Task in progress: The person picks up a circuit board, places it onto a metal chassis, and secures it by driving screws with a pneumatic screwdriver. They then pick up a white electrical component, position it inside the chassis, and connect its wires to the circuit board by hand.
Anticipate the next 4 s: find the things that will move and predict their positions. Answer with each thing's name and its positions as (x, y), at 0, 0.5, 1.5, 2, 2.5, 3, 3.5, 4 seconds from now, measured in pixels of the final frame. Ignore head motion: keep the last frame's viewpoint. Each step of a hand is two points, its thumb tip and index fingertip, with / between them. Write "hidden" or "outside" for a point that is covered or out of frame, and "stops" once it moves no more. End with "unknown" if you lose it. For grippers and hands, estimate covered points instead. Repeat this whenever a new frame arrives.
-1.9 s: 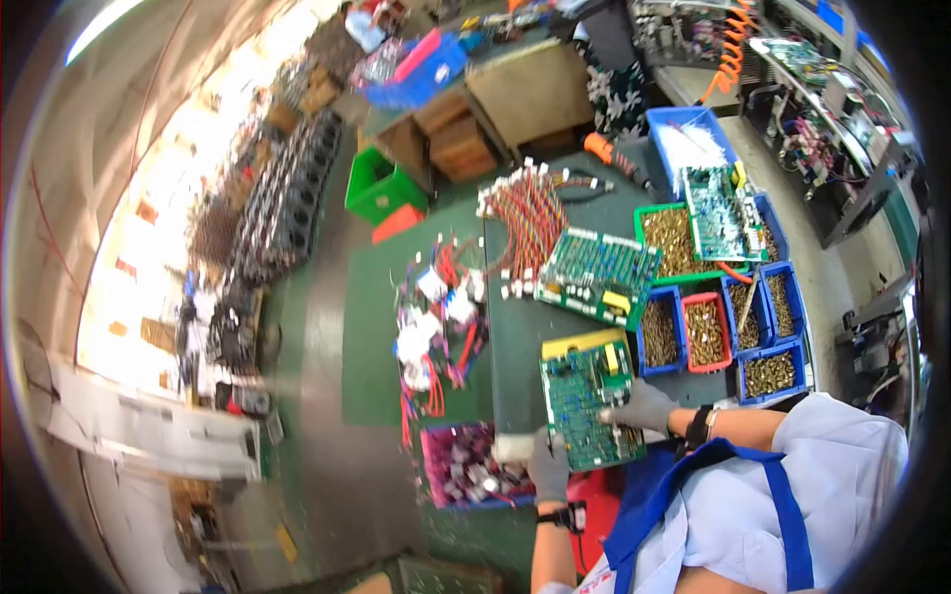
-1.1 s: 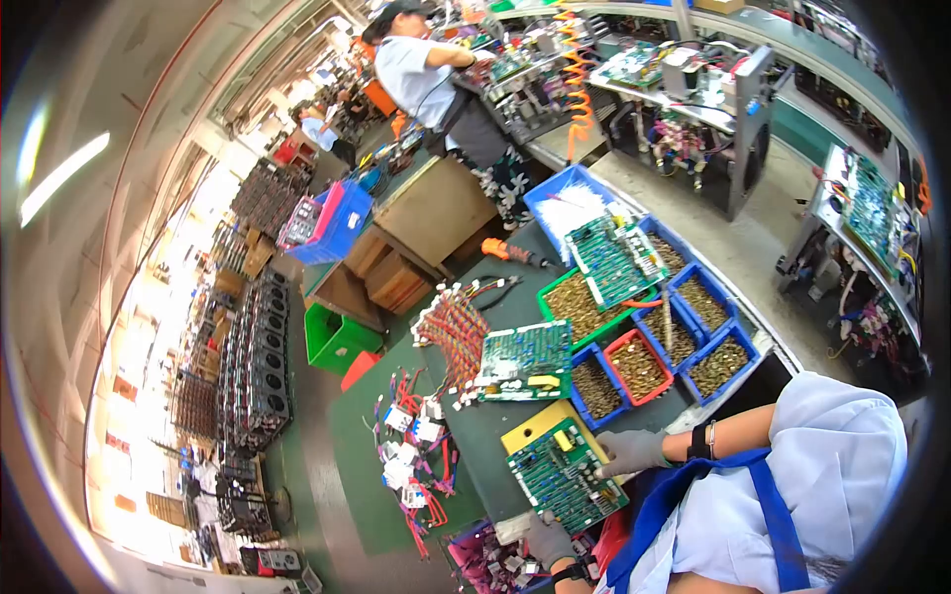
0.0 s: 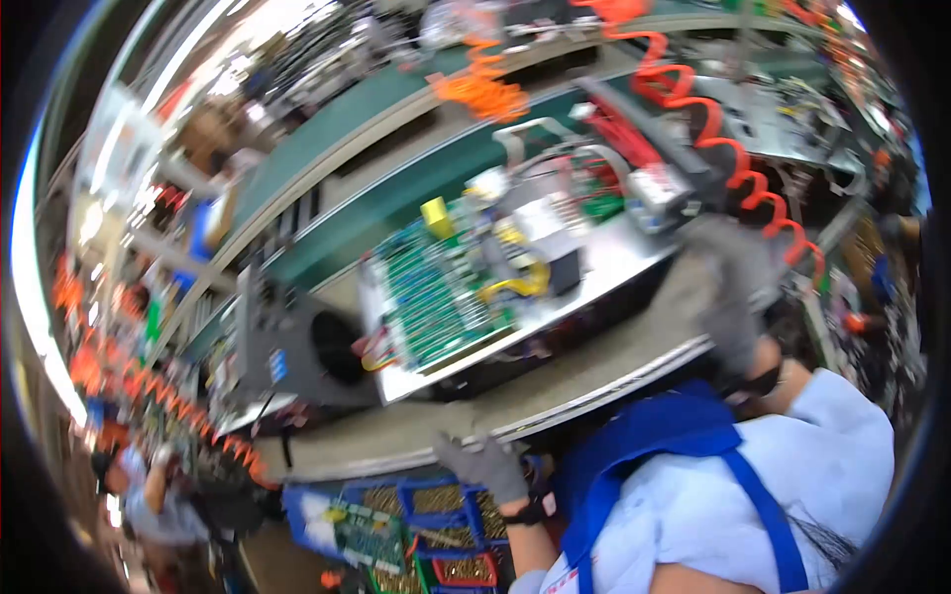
metal chassis with large circuit board: (520, 267) (510, 260) (676, 219) (772, 237) stops
green circuit board: hidden hidden hidden hidden (902, 390) (889, 408) stops
left hand: (479, 429)/(444, 432) (444, 363)/(382, 366) (688, 328)/(674, 312) (740, 260)/(728, 248) (729, 301)/(717, 299) (754, 297)/(745, 295) (747, 299)/(739, 298) (749, 311)/(739, 312)
right hand: (690, 292)/(694, 240) (698, 186)/(676, 154) (790, 223)/(787, 163) (884, 252)/(886, 243) (889, 362)/(887, 364) (864, 442)/(862, 450) (881, 432)/(870, 436) (886, 422)/(883, 425)

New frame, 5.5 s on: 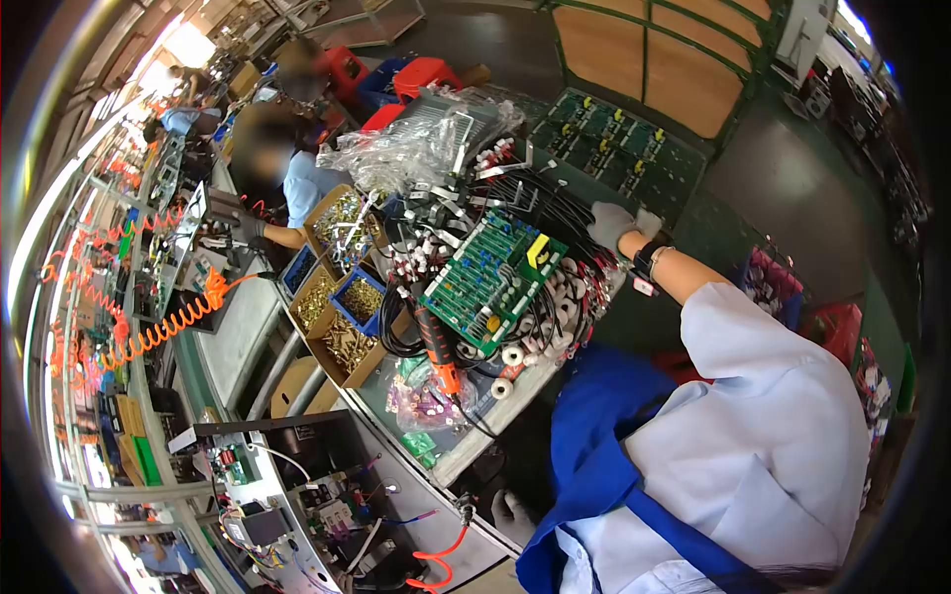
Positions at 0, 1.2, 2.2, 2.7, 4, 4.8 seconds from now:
black cable with white connectors: hidden (445, 233) (421, 517) hidden (193, 576) (193, 576)
black cable with white connectors: hidden hidden (551, 197) (520, 173) (139, 458) (205, 482)
left hand: (507, 495)/(503, 492) (504, 490)/(493, 482) (498, 478)/(496, 465) (504, 487)/(497, 472) (295, 487)/(287, 478) (278, 513)/(275, 499)
right hand: (587, 222)/(594, 216) (462, 193)/(457, 194) (578, 219)/(583, 211) (528, 173)/(530, 171) (155, 475)/(157, 471) (228, 461)/(224, 451)

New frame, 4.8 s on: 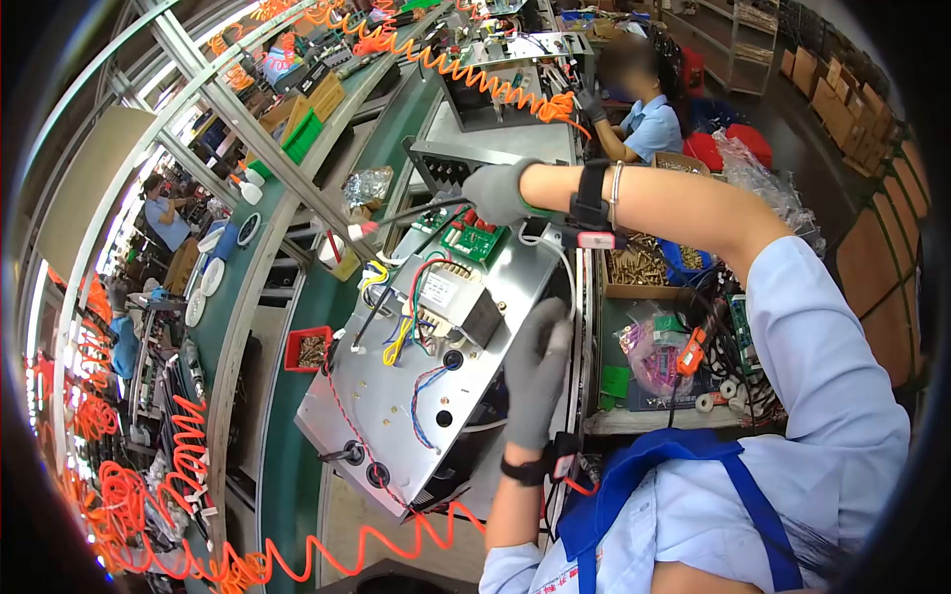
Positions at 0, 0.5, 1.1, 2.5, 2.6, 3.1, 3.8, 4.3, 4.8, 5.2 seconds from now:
black cable with white connectors: (423, 209) (407, 197) (424, 219) hidden hidden hidden hidden hidden hidden hidden
left hand: (564, 326)/(560, 309) (417, 396)/(416, 376) (488, 438)/(488, 421) outside outside unknown
right hand: (492, 224)/(491, 212) (467, 209)/(456, 192) (487, 219)/(472, 213) outside outside outside unknown

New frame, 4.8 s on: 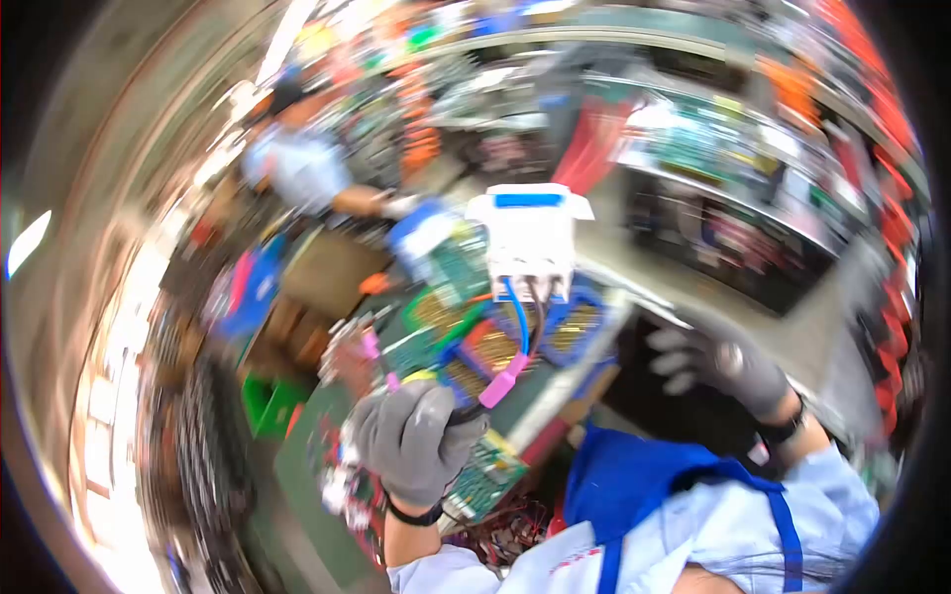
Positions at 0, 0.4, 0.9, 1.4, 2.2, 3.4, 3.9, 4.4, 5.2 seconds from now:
left hand: (471, 406)/(444, 395) (877, 390)/(879, 370) unknown

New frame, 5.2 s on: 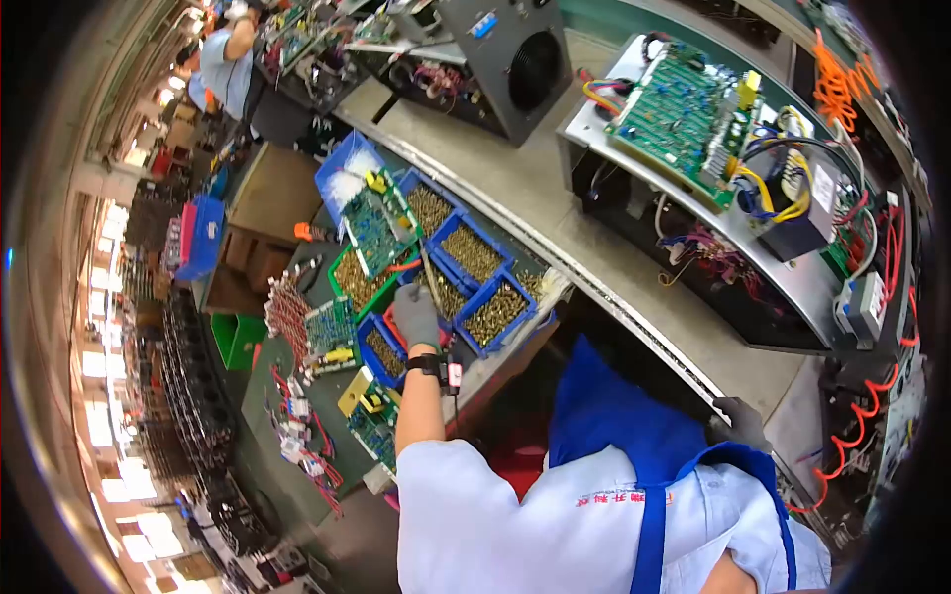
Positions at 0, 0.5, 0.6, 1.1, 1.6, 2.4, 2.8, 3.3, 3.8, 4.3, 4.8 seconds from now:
metal chassis with large circuit board: (728, 200) (728, 200) (728, 200) (728, 200) (728, 200) (728, 200) (728, 200) (728, 200) (728, 200) (728, 200) (752, 192)
left hand: (425, 289)/(417, 288) (438, 319)/(432, 310) (447, 297)/(450, 290) (456, 290)/(452, 281) (454, 293)/(453, 289) (689, 318)/(689, 332) (801, 483)/(791, 480) (795, 502)/(793, 494) (774, 462)/(765, 470) (740, 307)/(740, 316) (756, 227)/(745, 253)
right hand: (717, 420)/(718, 406) (705, 383)/(705, 364) (697, 381)/(697, 361) (694, 380)/(694, 359) (686, 379)/(686, 358) (716, 455)/(721, 446) (754, 523)/(770, 523) (761, 494)/(785, 487) (765, 485)/(783, 480) (821, 447)/(854, 405) (884, 319)/(900, 305)

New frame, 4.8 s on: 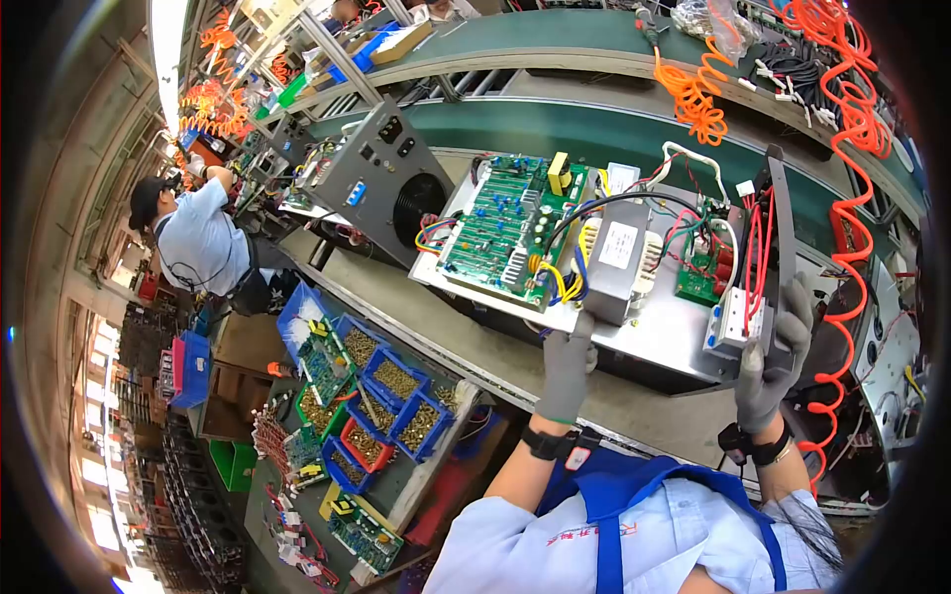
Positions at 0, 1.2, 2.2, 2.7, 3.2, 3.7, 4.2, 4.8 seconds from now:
metal chassis with large circuit board: (609, 267) (672, 292) stops
open metal chassis with transformer: (884, 364) (884, 364) (863, 383) (856, 381) (851, 367) stops
left hand: (586, 311)/(582, 338) (690, 383)/(691, 406) (803, 353)/(799, 369) (787, 291)/(789, 317) (718, 420)/(719, 419) (778, 457)/(772, 463) (798, 433)/(799, 437) (850, 495)/(845, 504)

